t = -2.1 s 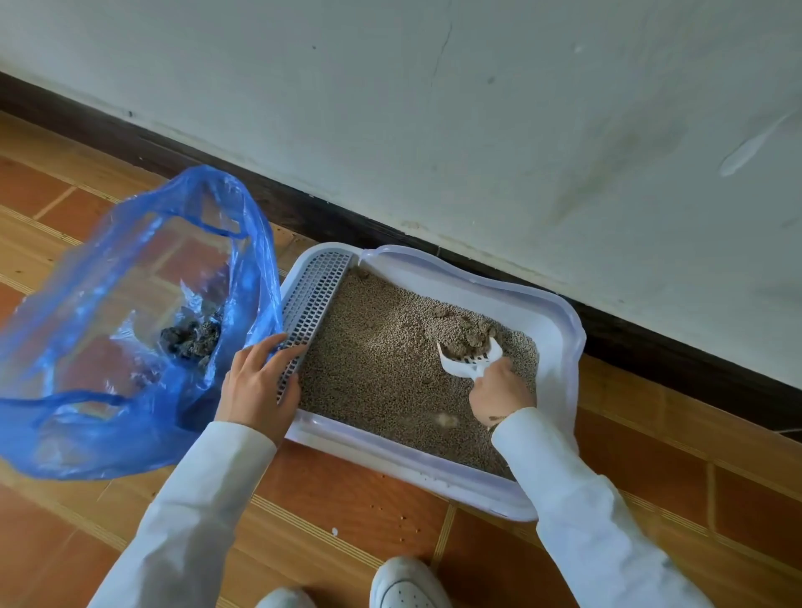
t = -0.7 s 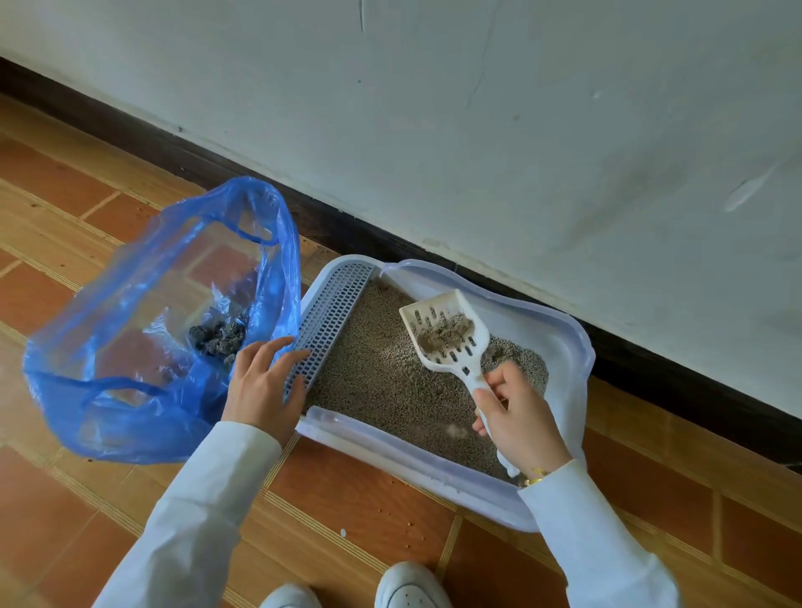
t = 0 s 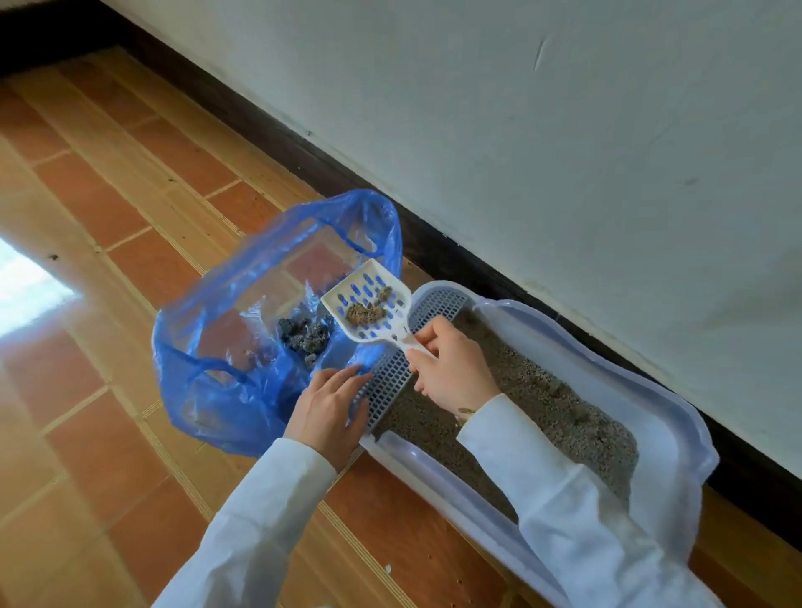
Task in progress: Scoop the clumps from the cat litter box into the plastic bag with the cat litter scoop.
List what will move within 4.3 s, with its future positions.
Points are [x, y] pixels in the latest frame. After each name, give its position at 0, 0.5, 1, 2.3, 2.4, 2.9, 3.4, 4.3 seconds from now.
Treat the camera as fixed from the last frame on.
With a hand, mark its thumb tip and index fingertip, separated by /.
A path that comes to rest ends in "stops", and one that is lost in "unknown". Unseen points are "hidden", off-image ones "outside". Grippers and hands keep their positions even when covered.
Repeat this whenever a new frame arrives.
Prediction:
white slotted litter scoop: [391, 326] [353, 305] [436, 341] [585, 447] [583, 446] [554, 429] [556, 423] [563, 436]
left hand: [364, 399]/[367, 385] [356, 399]/[359, 382] [364, 402]/[372, 371] [429, 396]/[429, 379] [429, 395]/[429, 378] [430, 395]/[429, 379] [423, 393]/[423, 377] [406, 394]/[417, 374]
right hand: [406, 347]/[415, 346] [381, 317]/[370, 297] [453, 361]/[460, 360] [596, 463]/[602, 458] [599, 461]/[601, 453] [556, 450]/[567, 442] [564, 440]/[569, 448] [573, 458]/[583, 466]

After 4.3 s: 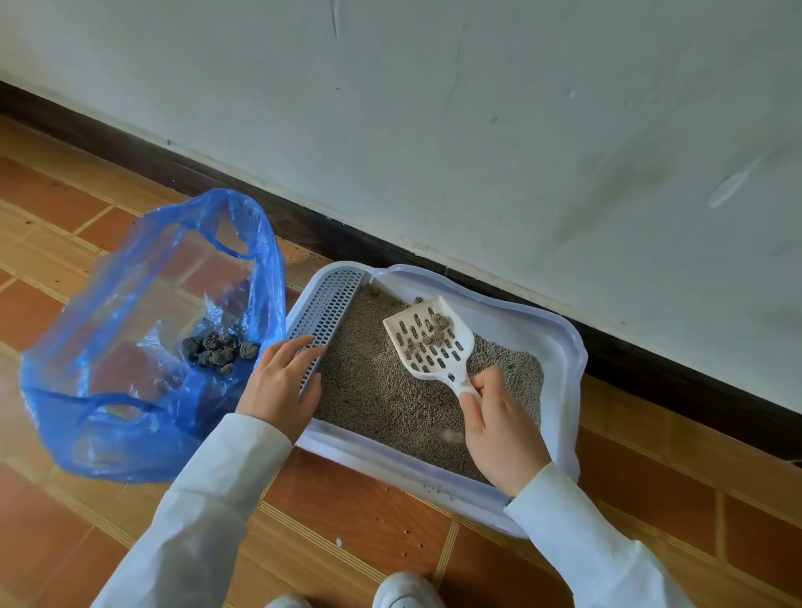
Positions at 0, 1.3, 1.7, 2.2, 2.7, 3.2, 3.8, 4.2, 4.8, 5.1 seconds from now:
white slotted litter scoop: [451, 371] [281, 293] [443, 370] [432, 353] [418, 347] [419, 348] [269, 311] [233, 303] [419, 347] [397, 336]
left hand: [313, 375]/[320, 353] [253, 396]/[253, 364] [293, 383]/[298, 348] [300, 385]/[303, 354] [292, 387]/[298, 355] [293, 386]/[297, 354] [255, 394]/[260, 376] [243, 399]/[249, 378] [281, 384]/[286, 356] [281, 383]/[287, 357]
right hand: [463, 387]/[471, 392] [302, 309]/[306, 292] [456, 375]/[466, 375] [444, 361]/[452, 358] [430, 363]/[437, 357] [437, 369]/[443, 363] [298, 326]/[291, 304] [268, 311]/[252, 293] [432, 353]/[443, 360] [412, 345]/[414, 345]

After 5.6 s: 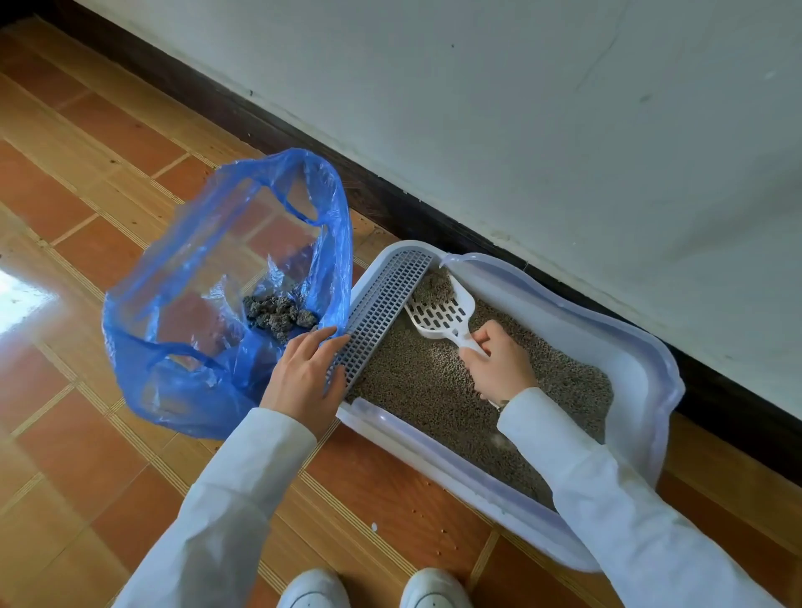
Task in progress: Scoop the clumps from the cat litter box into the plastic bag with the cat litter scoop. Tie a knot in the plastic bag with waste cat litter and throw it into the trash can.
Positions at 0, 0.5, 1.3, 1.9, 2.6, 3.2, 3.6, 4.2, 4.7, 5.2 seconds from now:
white slotted litter scoop: [456, 330] [495, 351] [395, 307] [291, 289] [498, 351] [518, 435] [518, 435] [518, 435] hidden hidden
blue plastic bag: [233, 298] [233, 298] [233, 298] [233, 298] [233, 298] [233, 298] [233, 298] [247, 304] [214, 302] outside
left hand: [337, 367]/[344, 339] [351, 367]/[359, 338] [307, 368]/[314, 346] [271, 376]/[281, 358] [336, 367]/[342, 341] [319, 372]/[320, 349] [189, 377]/[211, 340] [152, 348]/[185, 326] [96, 242]/[121, 254] unknown
right hand: [465, 350]/[471, 348] [508, 378]/[516, 379] [411, 329]/[418, 325] [327, 297]/[298, 265] [503, 387]/[506, 369] [499, 395]/[501, 382] [340, 257]/[337, 252] [299, 228]/[301, 190] [248, 170]/[259, 174] outside

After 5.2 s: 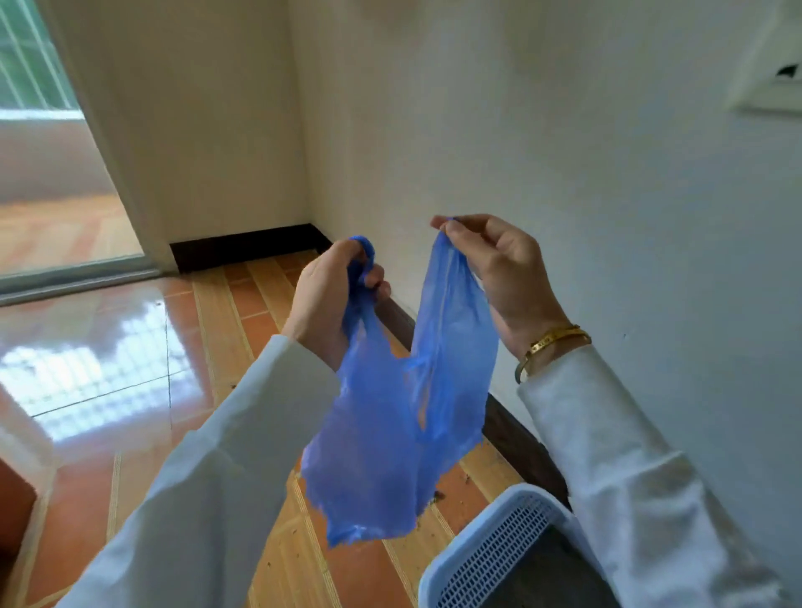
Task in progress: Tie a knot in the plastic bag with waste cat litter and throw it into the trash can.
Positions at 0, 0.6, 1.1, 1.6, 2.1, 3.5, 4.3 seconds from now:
blue plastic bag: [395, 420] [384, 498] [366, 512] [373, 509] [367, 502] [380, 522] [387, 537]
left hand: [364, 255]/[364, 258] [387, 354]/[405, 345] [396, 364]/[408, 370] [394, 381]/[405, 371] [376, 367]/[393, 391] [305, 420]/[321, 419] [394, 435]/[382, 425]
right hand: [447, 227]/[442, 227] [430, 351]/[407, 312] [402, 375]/[394, 358] [425, 365]/[418, 370] [392, 357]/[410, 376] [489, 426]/[496, 452] [380, 458]/[376, 413]

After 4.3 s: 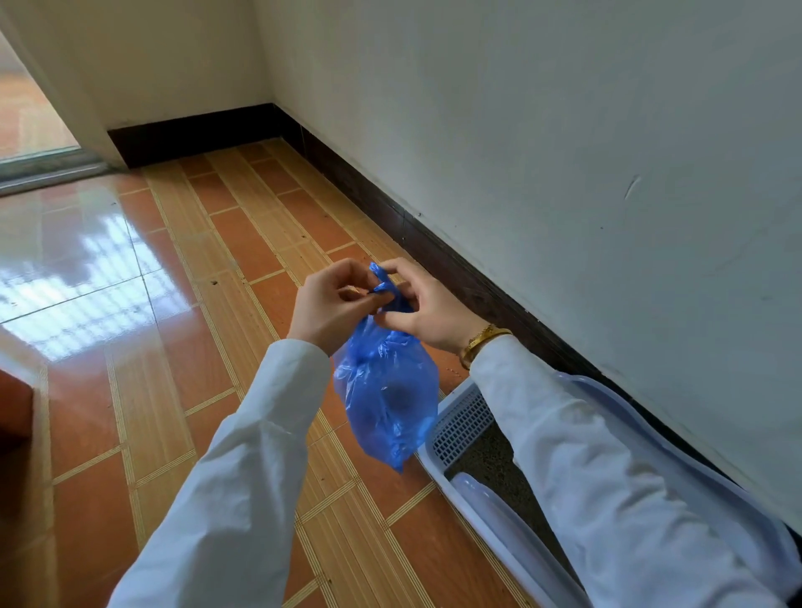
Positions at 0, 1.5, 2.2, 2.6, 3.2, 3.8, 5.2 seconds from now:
blue plastic bag: [388, 386] [312, 305] hidden hidden hidden hidden hidden
left hand: [390, 297]/[377, 288] [283, 246]/[279, 246] unknown
right hand: [377, 319]/[370, 277] [343, 240]/[338, 231] unknown

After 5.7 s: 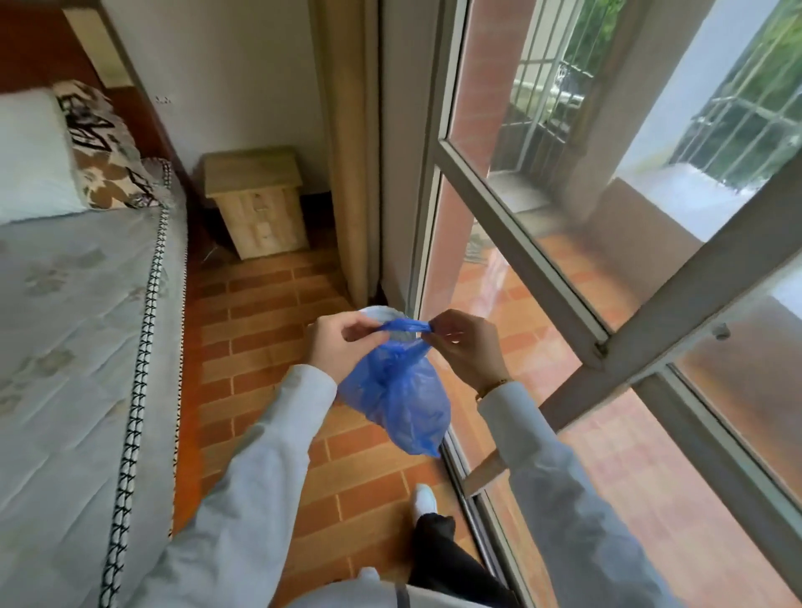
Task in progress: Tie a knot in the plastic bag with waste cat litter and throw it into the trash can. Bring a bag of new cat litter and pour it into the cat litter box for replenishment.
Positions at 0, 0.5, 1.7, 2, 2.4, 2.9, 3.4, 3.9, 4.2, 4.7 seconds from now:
blue plastic bag: [399, 391] [400, 279] [377, 366] [377, 366] [377, 366] [377, 366] hidden hidden hidden hidden
left hand: [384, 336]/[385, 328] [384, 240]/[384, 234] [363, 240]/[360, 234] [348, 231]/[344, 226] [301, 239]/[295, 232] [235, 315]/[220, 320] [173, 566]/[141, 588] outside outside unknown
right hand: [428, 336]/[431, 332] [416, 239]/[416, 235] [393, 238]/[395, 235] [387, 230]/[389, 223] [359, 221]/[356, 213] [283, 268]/[270, 260] [183, 426]/[149, 425] outside outside unknown

